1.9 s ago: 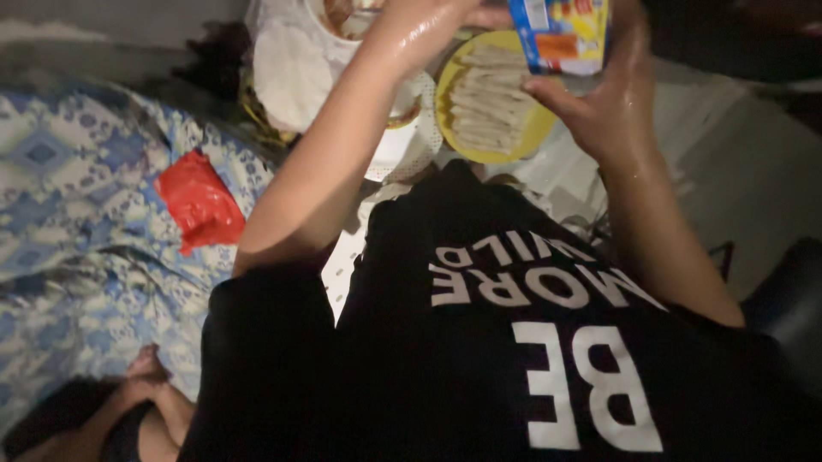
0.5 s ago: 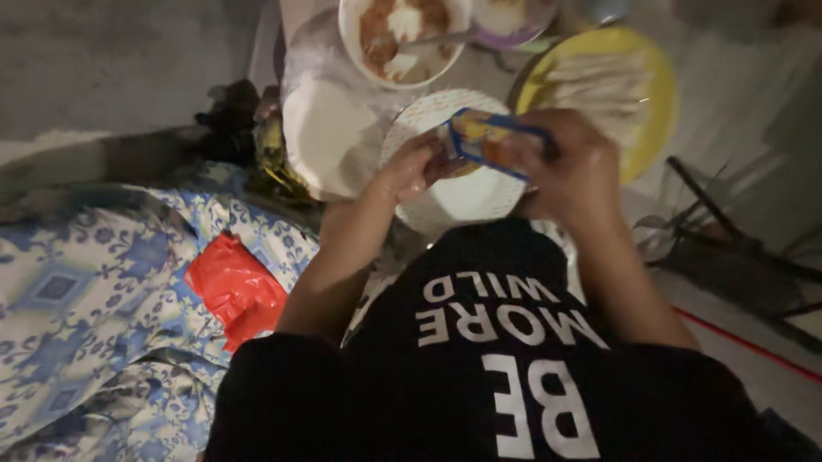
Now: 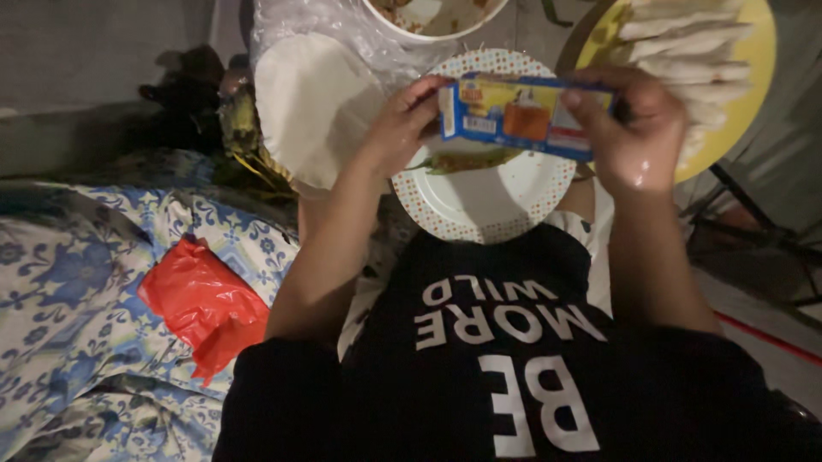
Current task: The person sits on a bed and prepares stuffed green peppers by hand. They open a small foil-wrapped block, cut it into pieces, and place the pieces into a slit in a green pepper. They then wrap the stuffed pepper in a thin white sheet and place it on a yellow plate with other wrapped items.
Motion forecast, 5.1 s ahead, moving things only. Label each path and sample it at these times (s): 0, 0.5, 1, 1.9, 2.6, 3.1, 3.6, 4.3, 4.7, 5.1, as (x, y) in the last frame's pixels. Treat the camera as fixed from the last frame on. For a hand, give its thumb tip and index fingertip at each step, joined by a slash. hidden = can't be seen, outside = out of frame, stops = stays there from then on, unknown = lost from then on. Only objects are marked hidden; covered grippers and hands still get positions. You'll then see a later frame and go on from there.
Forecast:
blue and yellow cheese box: (527, 115) (517, 192) (482, 230) (513, 240) (539, 168) (470, 131) (459, 151) stops
foil-wrapped cheese block: hidden hidden hidden hidden (398, 109) (392, 102) (396, 112) (387, 108) (403, 111) (405, 139)
knife with pale green handle: hidden hidden hidden hidden (560, 20) (560, 20) (542, 19) (519, 18) (551, 53) (454, 137)
left hand: (441, 109)/(452, 91) (448, 138)/(462, 113) (448, 159)/(448, 127) (430, 121)/(444, 97) (386, 113)/(385, 92) (389, 115)/(388, 104) (392, 115)/(392, 95) (387, 114)/(388, 95) (400, 119)/(401, 96) (396, 147)/(407, 119)
right hand: (577, 101)/(583, 91) (573, 101)/(569, 96) (547, 96)/(546, 91) (533, 105)/(545, 93) (586, 61)/(592, 63) (513, 52)/(519, 37) (558, 4)/outside (519, 34)/(534, 20) (523, 73)/(539, 48) (440, 145)/(437, 137)

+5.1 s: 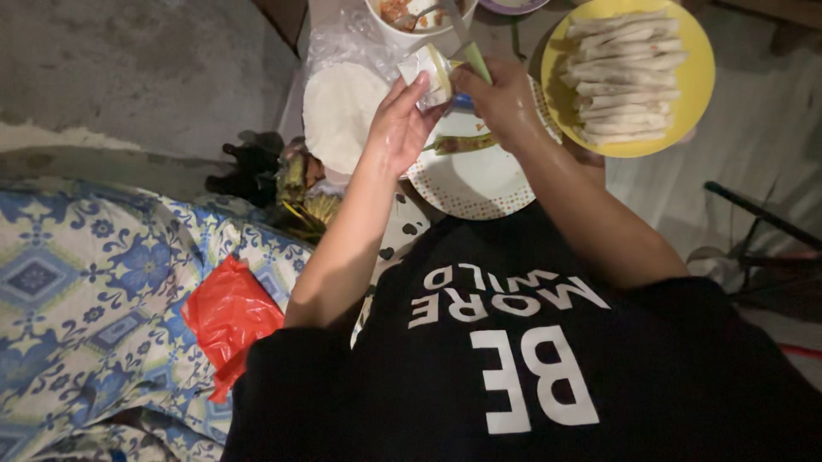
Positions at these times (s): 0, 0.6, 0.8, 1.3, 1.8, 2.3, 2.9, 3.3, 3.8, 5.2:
foil-wrapped cheese block: (426, 76) (405, 76) (409, 79) (405, 82) (405, 84) (400, 88) (403, 81) (409, 86) (414, 93) (431, 110)
knife with pale green handle: (467, 49) (440, 94) (442, 95) (438, 100) (437, 99) (434, 103) (440, 102) (442, 105) (448, 108) (459, 120)
left hand: (419, 79)/(428, 62) (397, 82)/(399, 63) (402, 84)/(401, 65) (400, 85)/(399, 62) (401, 86)/(401, 68) (397, 89)/(399, 74) (399, 81)/(402, 67) (402, 88)/(407, 73) (409, 95)/(415, 80) (424, 108)/(424, 81)
right hand: (456, 72)/(454, 75) (454, 112)/(455, 94) (450, 109)/(453, 100) (442, 111)/(454, 109) (438, 113)/(454, 110) (433, 117)/(447, 114) (440, 117)/(453, 110) (441, 118)/(456, 116) (444, 120)/(448, 121) (456, 126)/(461, 138)

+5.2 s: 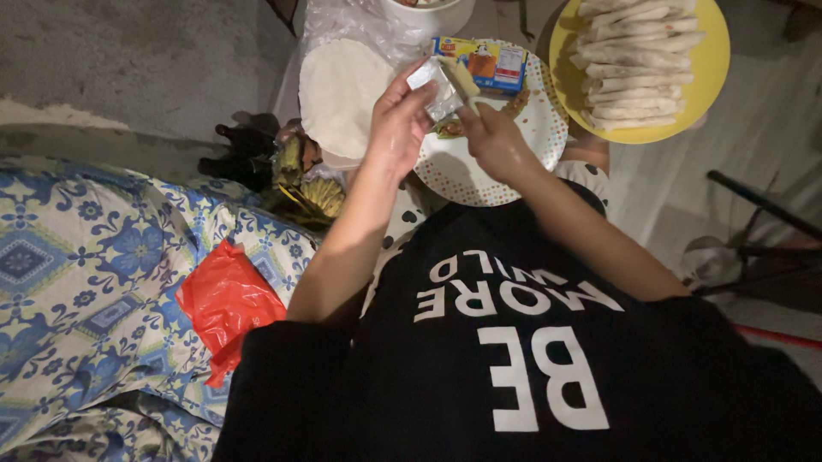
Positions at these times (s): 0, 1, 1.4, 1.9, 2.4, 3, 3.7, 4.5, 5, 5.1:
foil-wrapped cheese block: (435, 90) (438, 112) (427, 117) (400, 101) (417, 104) (423, 95) (436, 79) (432, 76) stops
knife with pale green handle: (466, 101) (466, 67) (470, 75) (503, 74) (492, 98) (586, 50) (478, 97) (477, 102) stops
pale cheese slice: (464, 80) (464, 109) (463, 120) stops
left hand: (428, 88)/(428, 58) (429, 103)/(436, 83) (416, 106)/(429, 88) (402, 97)/(394, 78) (421, 100)/(410, 81) (424, 95)/(413, 69) (437, 80)/(427, 53) (428, 76)/(414, 51) stops
right hand: (462, 107)/(467, 120) (455, 92)/(457, 79) (468, 97)/(475, 91) (496, 94)/(503, 88) (489, 114)/(496, 108) (573, 59)/(566, 70) (480, 110)/(487, 102) (480, 117)/(487, 109) (473, 118)/(482, 102) (473, 117)/(481, 101)

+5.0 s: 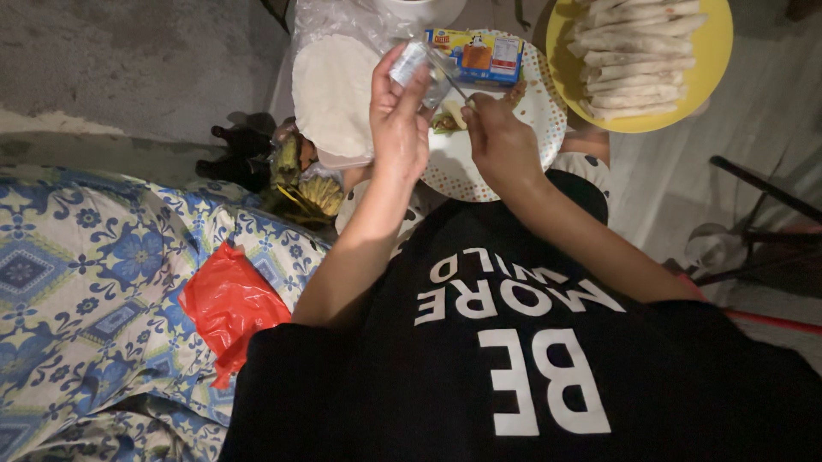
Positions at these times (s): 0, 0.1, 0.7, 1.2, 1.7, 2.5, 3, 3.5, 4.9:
blue and yellow cheese box: (475, 56) (475, 56) (475, 56) (475, 56) (475, 56) (475, 56) (475, 56) (475, 56) (441, 57)
foil-wrapped cheese block: (419, 71) (421, 70) (417, 68) (418, 69) (425, 75) (441, 114) (438, 116) (424, 119) (377, 26)
knife with pale green handle: (465, 99) (466, 97) (469, 98) (466, 98) (464, 97) (468, 105) (478, 97) hidden (497, 3)
pale cheese slice: hidden hidden hidden hidden (443, 65) (447, 89) (449, 103) stops
left hand: (420, 72)/(403, 45) (420, 72)/(405, 45) (415, 68)/(404, 40) (415, 70)/(407, 41) (421, 75)/(410, 48) (440, 81)/(451, 71) (444, 91)/(445, 89) (435, 91)/(423, 76) (379, 23)/(356, 16)
right hand: (467, 114)/(476, 97) (467, 113)/(475, 96) (472, 112)/(477, 103) (465, 113)/(472, 105) (464, 111)/(477, 114) (476, 103)/(472, 137) (487, 97)/(484, 134) (523, 28)/(536, 13) (453, 91)/(468, 24)

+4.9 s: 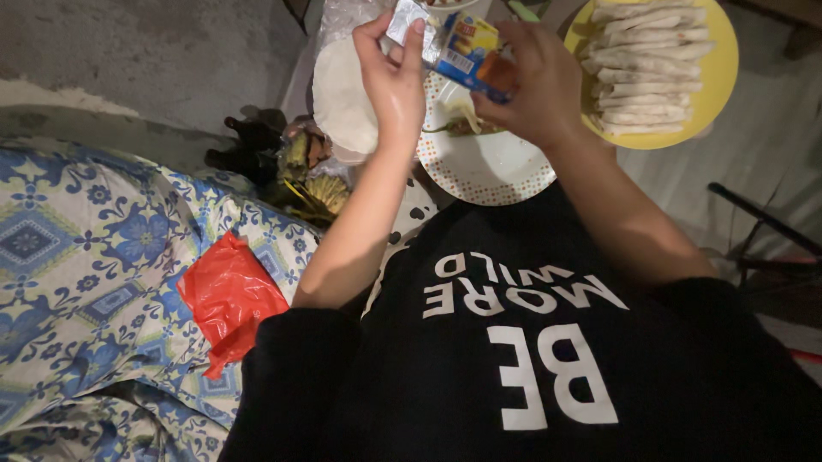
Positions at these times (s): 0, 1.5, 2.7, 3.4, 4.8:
blue and yellow cheese box: (475, 59) outside hidden outside outside
long stuffed green pepper: (470, 127) (470, 127) (496, 106) (494, 49) hidden
left hand: (417, 25)/(395, 17) outside (472, 144)/(469, 119) (445, 61)/(433, 51) outside
right hand: (480, 94)/(502, 32) (537, 80)/(551, 57) (513, 117)/(509, 93) (486, 82)/(495, 64) unknown

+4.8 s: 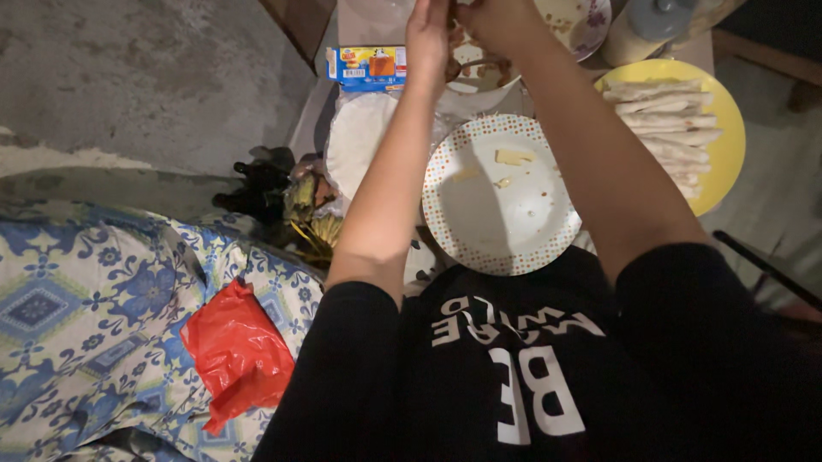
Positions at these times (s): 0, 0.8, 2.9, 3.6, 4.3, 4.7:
long stuffed green pepper: hidden (451, 31) (460, 35) (464, 167) (503, 209) (503, 209)
left hand: outside outside/(429, 0) unknown

